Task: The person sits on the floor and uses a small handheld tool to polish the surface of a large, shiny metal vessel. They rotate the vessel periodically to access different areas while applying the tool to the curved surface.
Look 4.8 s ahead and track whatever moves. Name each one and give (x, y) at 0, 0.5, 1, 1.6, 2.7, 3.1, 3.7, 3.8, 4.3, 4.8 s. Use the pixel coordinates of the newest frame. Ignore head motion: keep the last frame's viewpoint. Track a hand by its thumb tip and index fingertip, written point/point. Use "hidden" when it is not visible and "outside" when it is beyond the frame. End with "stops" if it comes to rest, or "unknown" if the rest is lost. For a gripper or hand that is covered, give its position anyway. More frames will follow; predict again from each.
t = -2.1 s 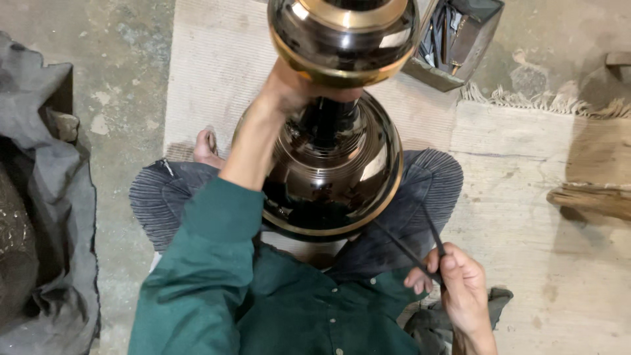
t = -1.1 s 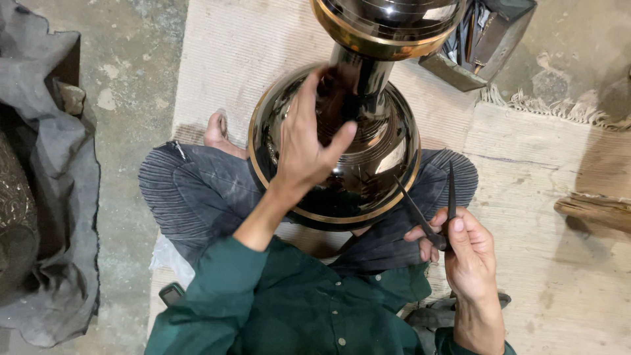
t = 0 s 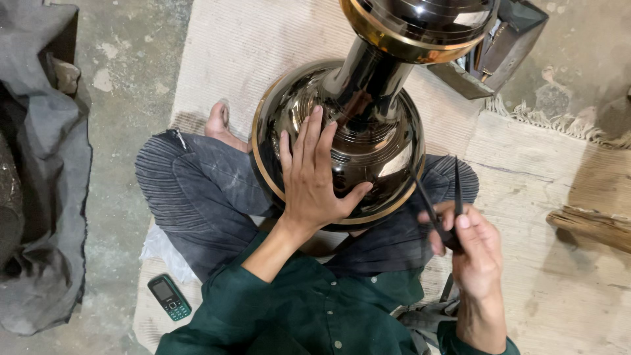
black metal divider tool: (444, 209) (430, 198) (413, 171) (407, 169) (384, 168) (389, 173) (396, 181) (396, 180) (394, 179) (392, 177)
left hand: (372, 182)/(329, 121) (376, 182)/(332, 116) (375, 177)/(321, 110) (378, 175)/(321, 110) (330, 197)/(337, 139) (335, 193)/(367, 139) (396, 211)/(397, 142) (403, 195)/(401, 136) (406, 166)/(401, 135) (356, 218)/(345, 162)
right hand: (464, 216)/(445, 223) (426, 215)/(435, 175) (439, 182)/(419, 153) (413, 188)/(409, 152) (416, 181)/(388, 163) (418, 193)/(397, 182) (422, 197)/(402, 188) (423, 198)/(402, 191) (419, 198)/(410, 187) (418, 201)/(421, 190)

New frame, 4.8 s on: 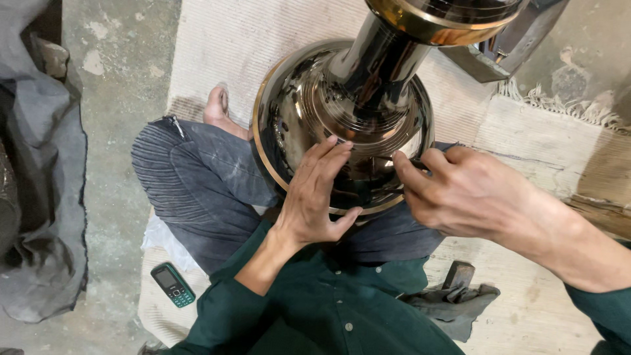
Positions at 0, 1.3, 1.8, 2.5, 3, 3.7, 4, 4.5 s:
large shiny black and gold metal vase: (372, 83) (368, 81) (370, 83) (365, 86) (358, 88) stops
left hand: (358, 209)/(347, 151) (401, 193)/(389, 140) (365, 207)/(340, 165) (335, 200)/(297, 150) (322, 190)/(286, 138) stops
right hand: (421, 191)/(425, 179) (414, 189)/(424, 184) (418, 196)/(418, 181) (405, 177)/(399, 168) (390, 173)/(386, 167) (390, 168)/(390, 168) (390, 168)/(393, 171) (387, 167)/(394, 173)

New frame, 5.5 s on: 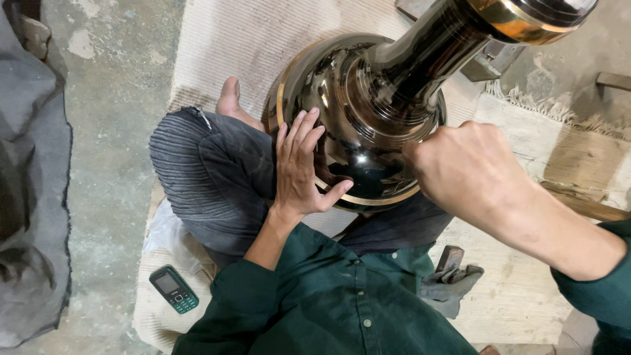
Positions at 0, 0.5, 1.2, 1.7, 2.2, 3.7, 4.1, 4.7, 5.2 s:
large shiny black and gold metal vase: (400, 79) (400, 77) (408, 80) (404, 77) (402, 76) (401, 78) (392, 79) stops
black metal divider tool: hidden (417, 152) (439, 150) (450, 147) (439, 150) (408, 157) hidden hidden hidden
left hand: (354, 181)/(321, 126) (352, 148)/(320, 84) (459, 77)/outside (411, 110)/(378, 37) (410, 157)/(368, 102) (376, 180)/(318, 117) stops
right hand: (431, 147)/(438, 162) (422, 149)/(424, 142) (454, 159)/(454, 148) (468, 154)/(462, 133) (467, 164)/(445, 138) (450, 159)/(415, 139) (432, 157)/(401, 137) (426, 157)/(404, 140) (417, 159)/(411, 153)

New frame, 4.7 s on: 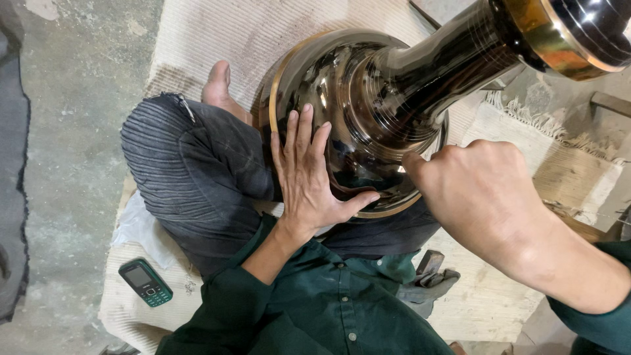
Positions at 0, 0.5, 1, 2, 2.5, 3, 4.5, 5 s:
left hand: (377, 196)/(324, 121) (380, 195)/(327, 120) (383, 195)/(332, 119) (395, 206)/(394, 159) (394, 206)/(393, 159) unknown
right hand: (442, 175)/(418, 153) (433, 176)/(425, 167) (460, 179)/(419, 151) (435, 180)/(432, 145) (432, 174)/(427, 142) (433, 172)/(424, 141) (415, 149)/(406, 144) (417, 145)/(395, 145)

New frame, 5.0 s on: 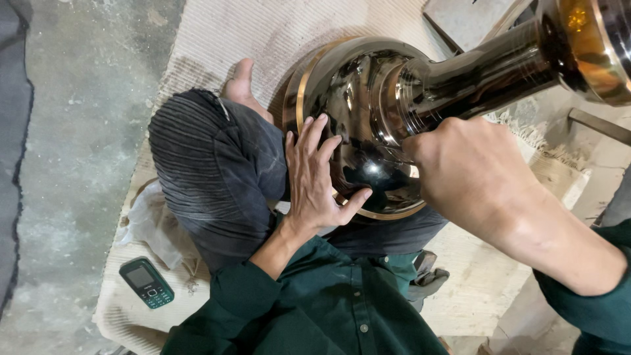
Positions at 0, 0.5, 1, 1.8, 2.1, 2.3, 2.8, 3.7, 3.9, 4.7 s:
black metal divider tool: hidden hidden (432, 160) (473, 176) (457, 175) (456, 174) (449, 171) (447, 171) stops
right hand: (444, 154)/(417, 153) (448, 159)/(426, 150) (449, 174)/(443, 143) (471, 194)/(478, 162) (460, 196)/(462, 159) (461, 196)/(460, 159) (453, 192)/(450, 157) (453, 188)/(446, 153) (454, 187)/(446, 151) (452, 185)/(441, 150)

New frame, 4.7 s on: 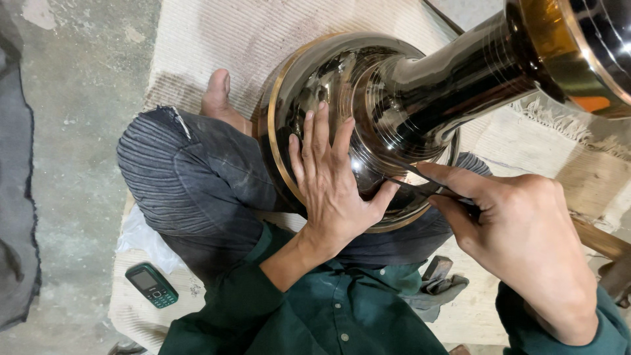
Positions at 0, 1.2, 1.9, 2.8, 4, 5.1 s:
large shiny black and gold metal vase: (418, 95) (417, 94) (407, 99) (404, 98) (420, 93) (415, 91)
black metal divider tool: (430, 183) (418, 177) (390, 173) (392, 174) (449, 194) (437, 187)
left hand: (398, 177)/(345, 116) (378, 194)/(324, 125) (345, 188)/(293, 110) (338, 181)/(288, 106) (412, 158)/(371, 61) (393, 181)/(343, 111)
right hand: (437, 202)/(426, 163) (433, 190)/(413, 156) (420, 166)/(403, 157) (415, 162)/(419, 172) (448, 211)/(453, 177) (439, 202)/(437, 172)

